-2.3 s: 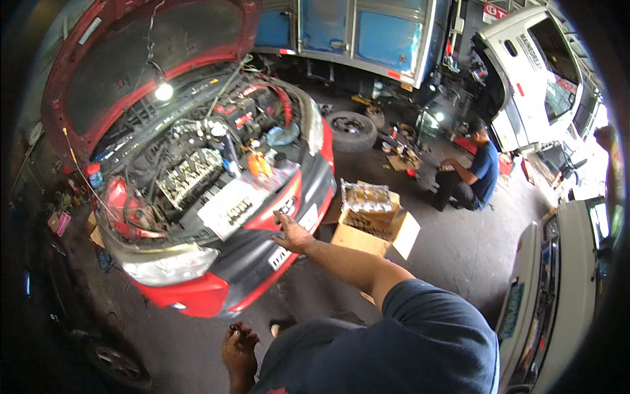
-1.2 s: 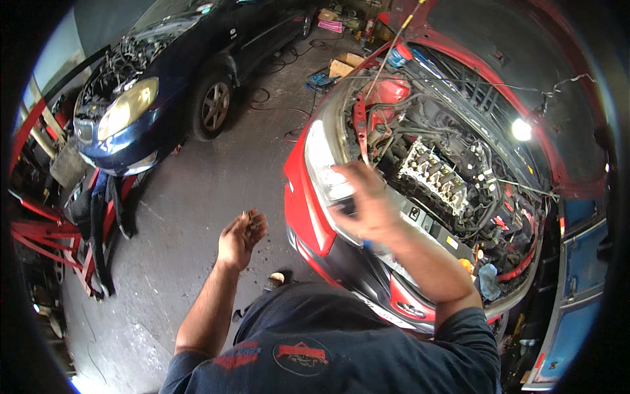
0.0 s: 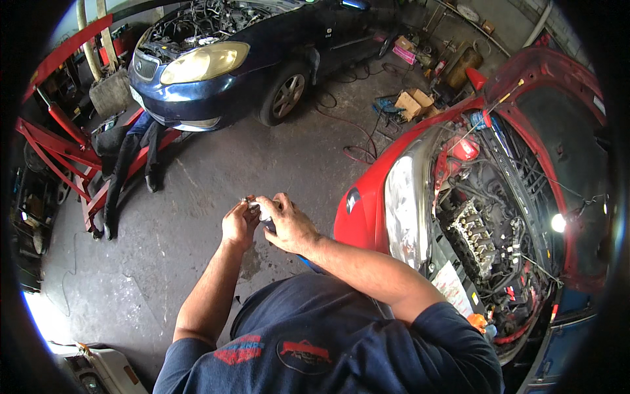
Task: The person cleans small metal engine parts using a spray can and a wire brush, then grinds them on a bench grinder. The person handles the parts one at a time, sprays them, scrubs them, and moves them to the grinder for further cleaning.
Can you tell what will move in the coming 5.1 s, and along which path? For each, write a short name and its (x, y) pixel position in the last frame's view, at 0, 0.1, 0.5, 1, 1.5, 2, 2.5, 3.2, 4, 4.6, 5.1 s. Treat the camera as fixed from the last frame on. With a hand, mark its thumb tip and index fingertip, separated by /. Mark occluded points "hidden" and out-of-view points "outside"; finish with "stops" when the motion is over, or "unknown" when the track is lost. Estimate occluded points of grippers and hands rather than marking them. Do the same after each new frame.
black and blue spray can: (271, 224) (268, 222) (273, 231) (276, 236) (274, 235) (273, 229) (277, 233) (270, 232) stops
small metal rocker arm: (248, 203) (246, 201) (254, 218) (263, 217) (259, 223) (257, 219) (233, 232) (254, 217) stops
left hand: (243, 203)/(253, 197) (242, 203)/(252, 198) (249, 208)/(255, 213) (259, 217)/(270, 216) (250, 216)/(261, 215) (249, 213)/(258, 211) (234, 225)/(236, 226) (248, 216)/(255, 212) (244, 217)/(251, 213) (247, 217)/(248, 217) (260, 225)/(255, 214)
right hand: (268, 230)/(263, 199) (266, 227)/(261, 196) (273, 239)/(266, 209) (275, 243)/(269, 214) (273, 245)/(266, 215) (272, 238)/(268, 207) (277, 241)/(273, 211) (273, 243)/(266, 216) stops

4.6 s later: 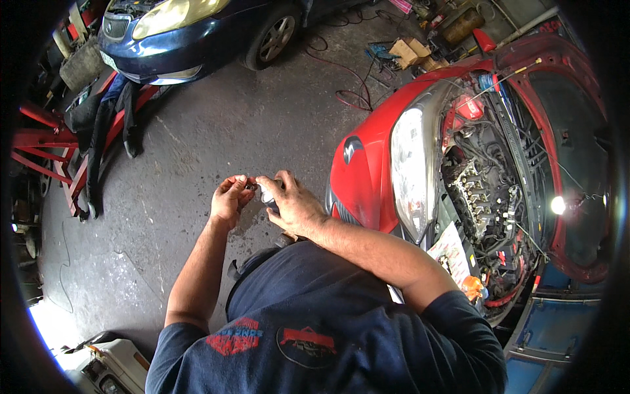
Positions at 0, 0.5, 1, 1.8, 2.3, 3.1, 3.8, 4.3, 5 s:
black and blue spray can: (273, 205) (274, 202) (274, 201) (272, 206) (281, 205) (295, 203) (401, 219) (494, 279) (486, 277)
small metal rocker arm: (248, 184) (250, 180) (250, 178) (250, 184) (260, 185) (272, 180) hidden hidden hidden
left hand: (242, 177)/(243, 177) (259, 186)/(251, 173) (256, 181)/(254, 172) (245, 179)/(251, 173) (252, 179)/(264, 170) (265, 173)/(274, 169) (223, 204)/(226, 199) (239, 176)/(238, 182) (266, 208)/(267, 210)

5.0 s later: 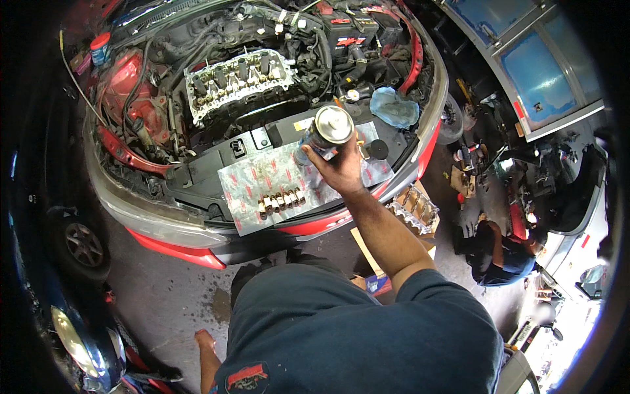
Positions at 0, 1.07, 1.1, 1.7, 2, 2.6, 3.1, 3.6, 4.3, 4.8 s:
black and blue spray can: (321, 138) (314, 114) (314, 114) (314, 114) (314, 114) (314, 114) (314, 114) (314, 114) (277, 250) (295, 241)
orange oil can: (358, 147) (342, 142) (341, 142) (250, 302) (220, 353) (216, 361) (228, 343) (221, 312) (247, 355) (233, 359)
small metal rocker arm: hidden hidden hidden (208, 325) (196, 337) (194, 348) (204, 337) hidden hidden hidden
left hand: (202, 327)/(204, 326) (199, 327)/(199, 324) (198, 327)/(198, 323) (200, 328)/(202, 318) (189, 340)/(189, 329) (189, 352)/(186, 342) (191, 333)/(194, 327) (188, 324)/(197, 324) (222, 376)/(232, 376) (211, 377)/(219, 376)
right hand: (306, 150)/(340, 114) (348, 155)/(353, 157) (350, 153)/(351, 157) (284, 295)/(276, 301) (225, 346)/(243, 346) (218, 356)/(236, 352) (228, 346)/(238, 335) (295, 253)/(297, 245) (285, 221)/(253, 218) (321, 247)/(295, 245)

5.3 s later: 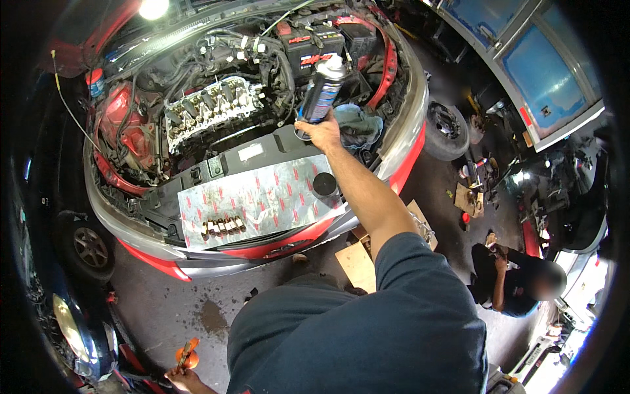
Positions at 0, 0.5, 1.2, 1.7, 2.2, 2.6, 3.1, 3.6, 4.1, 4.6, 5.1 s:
black and blue spray can: (320, 96) (296, 112) stops
orange oil can: (187, 358) (184, 336) (161, 317) (161, 325) (160, 350) (156, 353) (153, 356) stops
small metal rocker arm: hidden hidden hidden hidden (148, 333) (151, 340) (151, 340) (152, 342) (158, 343) stops
left hand: (175, 362)/(174, 367) (175, 323)/(168, 324) (167, 297)/(164, 289) (159, 301)/(159, 292) (141, 333)/(142, 324) (147, 341)/(148, 334) (147, 342)/(148, 334) (146, 343)/(147, 337) (151, 343)/(152, 335) stops
right hand: (293, 125)/(314, 107) (271, 137)/(311, 124) (173, 328)/(169, 311) (165, 341)/(170, 328) (169, 347)/(181, 343) (168, 348)/(184, 348) (166, 347)/(182, 353) stops

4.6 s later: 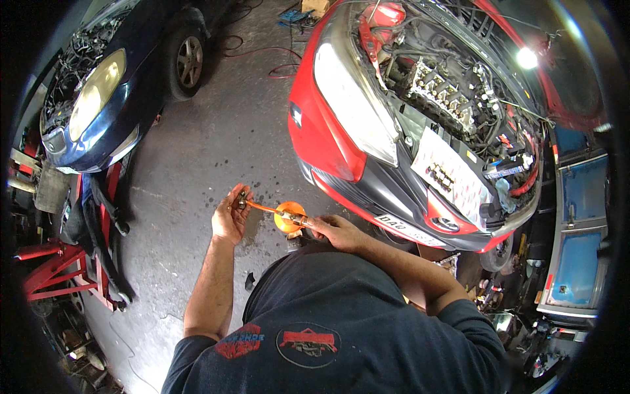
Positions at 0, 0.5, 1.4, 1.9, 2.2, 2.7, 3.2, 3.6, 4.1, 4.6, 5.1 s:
orange oil can: (289, 217) (290, 218) (379, 217) (475, 189) (475, 173) (477, 175) (473, 173) stops
left hand: (227, 193)/(240, 186) (236, 198)/(243, 187) (221, 207)/(225, 202) (308, 183)/(309, 182) (340, 173)/(339, 172) (362, 166)/(359, 165) (363, 157)/(361, 155) (361, 151)/(360, 150) (358, 148)/(357, 146) (348, 141)/(346, 138) (319, 133)/(315, 128)
right hand: (306, 220)/(316, 238) (310, 221)/(315, 239) (402, 223)/(386, 241) (484, 196)/(461, 195) (481, 175)/(461, 177) (475, 176)/(468, 172) (459, 179)/(469, 185) (464, 188)/(473, 199) (445, 179)/(453, 179) (441, 169)/(448, 167) (444, 162)/(449, 160)

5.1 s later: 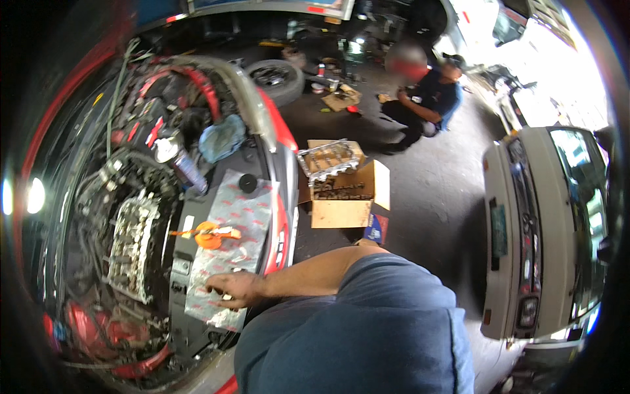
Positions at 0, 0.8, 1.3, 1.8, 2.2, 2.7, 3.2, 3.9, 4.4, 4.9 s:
small metal rocker arm: hidden hidden (171, 355) (157, 331) (160, 322) (146, 303) (136, 291) (137, 295) (137, 290) (136, 295)
small metal rocker arm: hidden (197, 270) (202, 260) (206, 266) (208, 269) (215, 273) (218, 277) stops
left hand: (232, 370)/(227, 368) outside (168, 361)/(161, 349) (150, 337)/(149, 322) (157, 324)/(156, 315) (146, 301)/(144, 299) (139, 292)/(134, 286) (138, 299)/(135, 293) (137, 298)/(137, 289) (138, 292)/(135, 293)
right hand: (219, 305)/(211, 290) (193, 285)/(187, 271) (192, 272)/(191, 265) (196, 276)/(193, 270) (198, 278)/(194, 272) (203, 281)/(198, 275) stops

